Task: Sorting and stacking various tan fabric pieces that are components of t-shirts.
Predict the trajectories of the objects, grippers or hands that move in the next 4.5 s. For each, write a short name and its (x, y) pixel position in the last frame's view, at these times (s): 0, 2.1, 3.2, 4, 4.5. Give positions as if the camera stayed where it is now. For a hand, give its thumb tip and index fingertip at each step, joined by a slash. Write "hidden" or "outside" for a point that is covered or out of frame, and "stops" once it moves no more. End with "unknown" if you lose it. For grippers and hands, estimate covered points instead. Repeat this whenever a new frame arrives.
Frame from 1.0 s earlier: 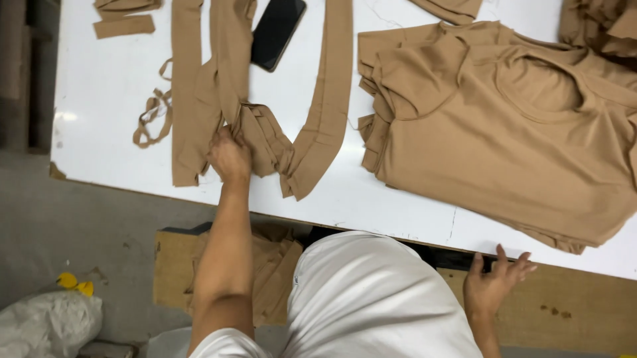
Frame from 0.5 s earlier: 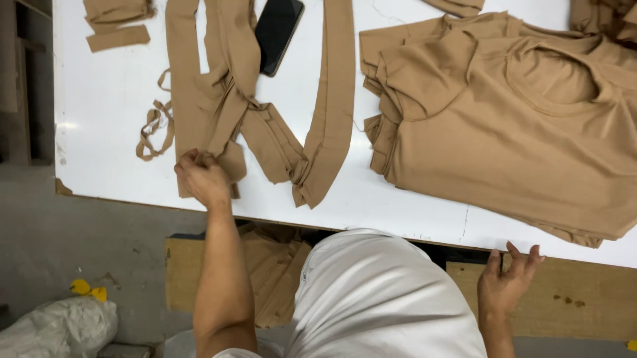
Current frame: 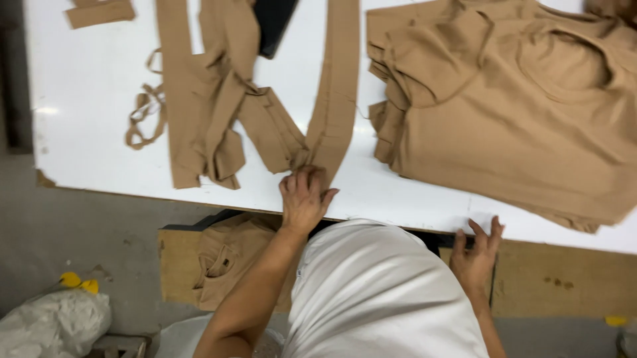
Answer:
long tan ribbed band: (339, 75) (506, 166) (504, 171) (510, 157) (510, 157)
left hand: (336, 188)/(321, 170) (503, 65)/(478, 65) (473, 138)/(465, 99) (152, 90)/(149, 84) outside
right hand: (461, 232)/(471, 221) (626, 228)/(622, 211) (585, 189)/(604, 156) (401, 204)/(425, 168) (397, 215)/(389, 203)

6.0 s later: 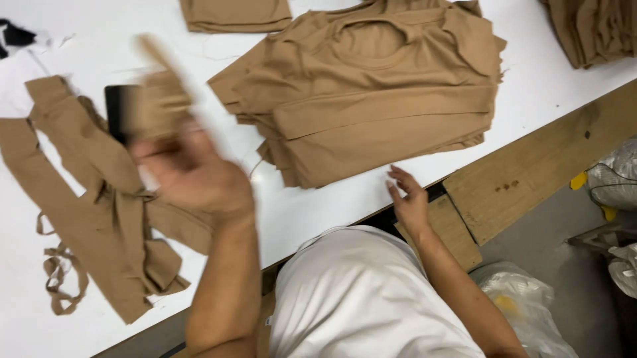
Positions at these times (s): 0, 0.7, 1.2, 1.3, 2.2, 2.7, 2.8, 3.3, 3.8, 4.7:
small tan cuff piece: (159, 107) (397, 91) (397, 91) (397, 91) (400, 98) (389, 121) (386, 126) (404, 123) (404, 123) (348, 156)
small tan cuff piece: (164, 70) (428, 75) (428, 75) (428, 75) (428, 75) (428, 75) (428, 75) (423, 78) (411, 100) (377, 135)
left hand: (198, 125)/(172, 123) (340, 165)/(333, 152) (321, 178)/(299, 181) (320, 180)/(300, 182) (370, 85)/(359, 67) (352, 113)/(359, 115) (345, 119)/(351, 117) (391, 70)/(382, 77) (369, 91)/(364, 87) (333, 160)/(323, 152)
right hand: (389, 183)/(390, 174) (479, 117)/(488, 118) (490, 132)/(493, 129) (492, 132)/(498, 125) (426, 114)/(429, 112) (423, 133)/(419, 132) (429, 140)/(425, 126) (425, 109)/(432, 107) (439, 111)/(438, 119) (411, 136)/(412, 130)

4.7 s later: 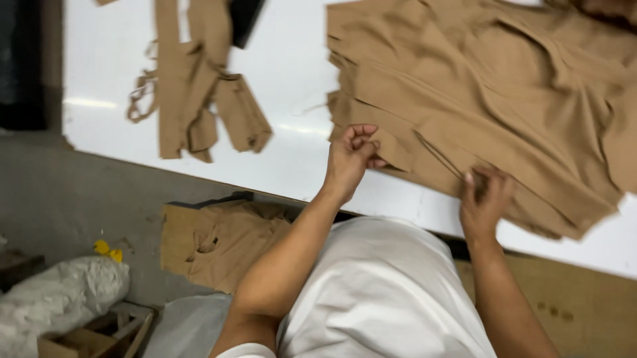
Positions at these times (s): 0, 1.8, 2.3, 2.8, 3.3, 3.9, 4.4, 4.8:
small tan cuff piece: (390, 149) (99, 82) (99, 82) (99, 82) (99, 82) (99, 82) (99, 82) hidden
small tan cuff piece: hidden outside (202, 41) (434, 196) (450, 147) (469, 150) (461, 148) (465, 152)
left hand: (373, 143)/(371, 130) (92, 3)/(89, 9) (170, 37)/(160, 12) (411, 178)/(425, 192) (399, 121)/(412, 113) (444, 125)/(438, 115) (436, 142)/(429, 130) (420, 139)/(419, 132)

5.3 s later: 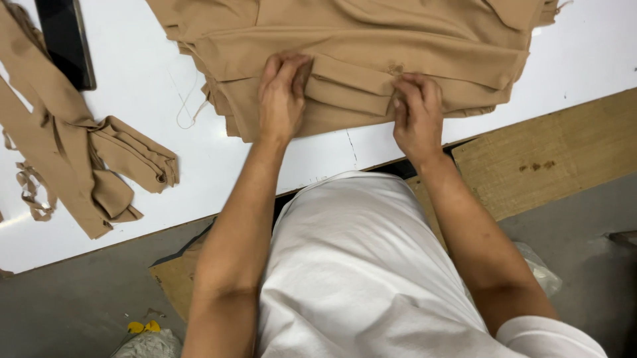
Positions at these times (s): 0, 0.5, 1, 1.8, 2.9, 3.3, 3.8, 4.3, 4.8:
long tan ribbed band: (363, 116) (363, 116) (363, 116) (372, 105) (375, 95) (343, 101) hidden hidden hidden
tan t-shirt: (358, 30) (358, 30) (358, 30) (358, 30) (371, 23) (364, 29) (306, 54) (306, 42) (373, 39)
small tan cuff piece: (348, 98) (348, 98) (351, 93) (357, 82) (364, 70) (328, 68) hidden hidden hidden
small tan cuff piece: (352, 75) (357, 61) (360, 60) (360, 60) (372, 47) (337, 42) hidden hidden hidden
left hand: (300, 71)/(309, 57) (313, 44)/(310, 52) (313, 88)/(321, 79) (276, 78)/(277, 77) (355, 47)/(350, 15) (190, 119)/(197, 105) (226, 158)/(215, 151) (162, 70)/(113, 53) (246, 162)/(233, 156)
right hand: (401, 99)/(395, 82) (400, 66)/(405, 68) (394, 102)/(389, 95) (476, 83)/(507, 78) (501, 82)/(504, 54) (416, 70)/(427, 16) (319, 75)/(346, 40) (304, 73)/(319, 50) (440, 57)/(421, 9)

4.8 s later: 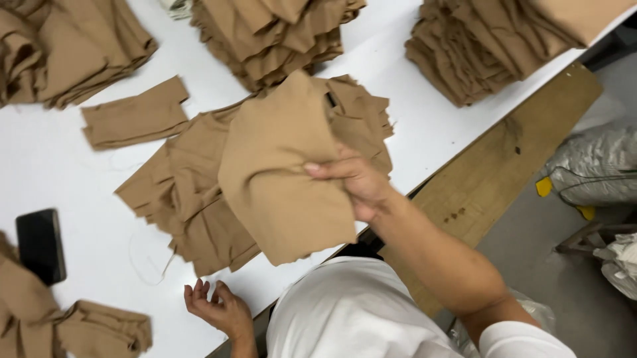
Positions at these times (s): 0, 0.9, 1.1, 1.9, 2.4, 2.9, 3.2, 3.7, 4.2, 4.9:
tan t-shirt: (287, 169) (454, 169) (514, 190) (475, 206) stops
tan t-shirt: (204, 184) (204, 184) (204, 184) (204, 184) (288, 147) (246, 170) (274, 215) (272, 213) (261, 222) (275, 226)
left hand: (217, 286)/(204, 285) (290, 198)/(264, 182) (275, 209)/(251, 191) (273, 217)/(250, 201) (282, 226)/(258, 212) (157, 266)/(156, 267) (193, 305)/(189, 310) (147, 256)/(93, 269) (174, 249)/(162, 239) (181, 265)/(164, 255)
right hand: (308, 173)/(294, 155) (509, 166)/(490, 152) (562, 188)/(555, 172) (494, 261)/(503, 272) (344, 175)/(357, 166) (379, 153)/(377, 154) (383, 210)/(385, 206) (351, 145)/(348, 143) (318, 205)/(325, 177) (312, 222)/(318, 195)

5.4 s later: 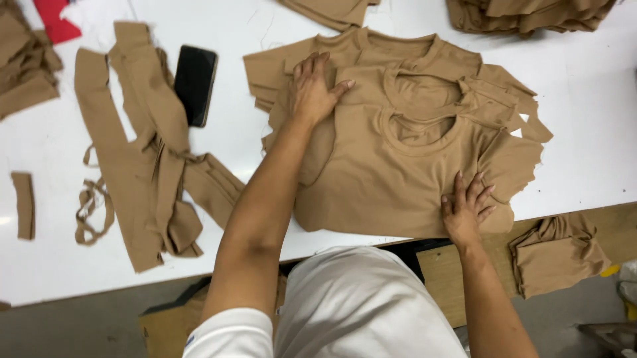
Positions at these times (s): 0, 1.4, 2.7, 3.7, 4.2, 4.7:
tan t-shirt: (398, 179) (412, 189) (409, 187) (398, 191) (418, 187) (415, 189)
tan t-shirt: (370, 87) (393, 130) (403, 135) (375, 102) (368, 100) (368, 100)
tan t-shirt: (353, 52) (353, 52) (377, 103) (354, 57) stops
left hand: (352, 81)/(327, 53) (332, 63)/(324, 67) (353, 137)/(352, 131) (289, 107)/(274, 97) (314, 148)/(302, 130) (264, 220)/(255, 209)
right hand: (445, 198)/(460, 172) (374, 161)/(371, 140) (375, 158)/(376, 145) (392, 91)/(424, 67) (345, 154)/(356, 121) (365, 211)/(374, 179)

